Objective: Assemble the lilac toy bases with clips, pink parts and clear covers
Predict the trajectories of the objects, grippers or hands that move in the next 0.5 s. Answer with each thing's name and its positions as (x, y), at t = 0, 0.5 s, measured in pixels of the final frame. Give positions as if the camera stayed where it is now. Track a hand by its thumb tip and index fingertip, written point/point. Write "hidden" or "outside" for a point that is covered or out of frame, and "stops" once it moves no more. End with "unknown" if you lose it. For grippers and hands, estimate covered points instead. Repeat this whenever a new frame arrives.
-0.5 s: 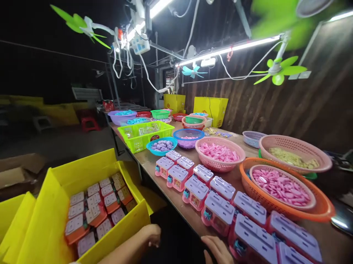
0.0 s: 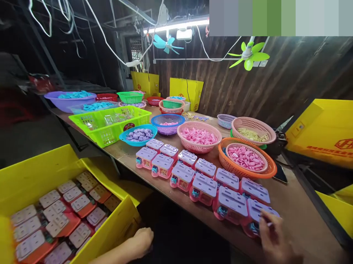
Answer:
left hand: (154, 249)/(154, 244) (160, 247)/(161, 250)
right hand: (257, 223)/(257, 212) (266, 231)/(264, 216)

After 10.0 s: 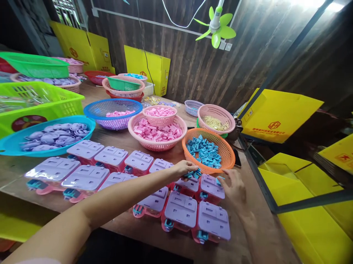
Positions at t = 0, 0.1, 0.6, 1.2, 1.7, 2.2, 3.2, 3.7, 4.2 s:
blue plastic clip: hidden (192, 176) (170, 160) (170, 166) (172, 162) (171, 162) (171, 166) (171, 167) hidden
right hand: (217, 179)/(218, 170) (207, 181)/(205, 171) (197, 171)/(196, 174) (197, 173)/(196, 176) (197, 173)/(196, 174) (195, 173)/(192, 173) (196, 172)/(193, 175) (194, 173)/(192, 173) (219, 171)/(221, 168)

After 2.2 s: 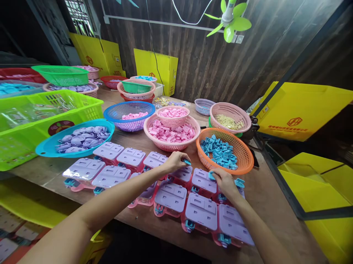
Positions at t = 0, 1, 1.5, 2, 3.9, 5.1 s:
left hand: (189, 166)/(190, 164) (190, 165)/(188, 164) (190, 166)/(187, 167) (202, 168)/(208, 167) (219, 158)/(224, 155) (134, 154)/(136, 154)
right hand: (213, 174)/(209, 174) (214, 173)/(210, 175) (212, 174)/(209, 173) (239, 173)/(240, 169) (228, 151)/(229, 153) (163, 156)/(161, 160)

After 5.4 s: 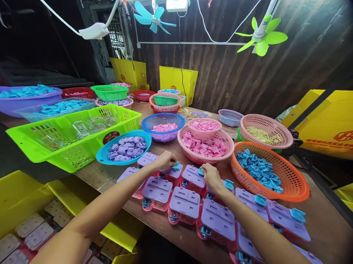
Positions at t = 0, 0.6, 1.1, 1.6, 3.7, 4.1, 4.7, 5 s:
blue plastic clip: hidden hidden hidden hidden (287, 180) (322, 229) (319, 255) (315, 256)
left hand: (175, 165)/(174, 167) (177, 162)/(177, 168) (179, 166)/(179, 164) (179, 165)/(178, 159) unknown
right hand: (204, 169)/(202, 173) (204, 170)/(201, 174) (202, 170)/(201, 172) (204, 172)/(203, 166) (286, 181)/(281, 175) (331, 230)/(330, 237) (327, 251)/(323, 260) (329, 259)/(320, 263)

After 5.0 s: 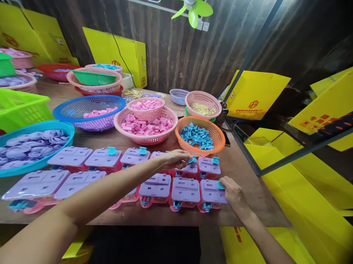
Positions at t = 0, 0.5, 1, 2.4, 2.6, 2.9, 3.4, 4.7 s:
blue plastic clip: (190, 160) (195, 183) (193, 184) (191, 185) (191, 185) (191, 185) hidden hidden
blue plastic clip: hidden hidden hidden hidden hidden hidden (96, 144) (75, 158)
blue plastic clip: hidden hidden hidden hidden hidden (202, 133) (128, 151) (45, 182)
left hand: (193, 157)/(190, 160) (194, 178)/(193, 181) (190, 181)/(195, 181) unknown
right hand: (224, 183)/(221, 188) (224, 183)/(222, 188) (225, 184)/(220, 187) (205, 141)/(206, 140) (207, 135)/(209, 137) (204, 130)/(203, 133) (125, 149)/(129, 152) (50, 176)/(46, 180)

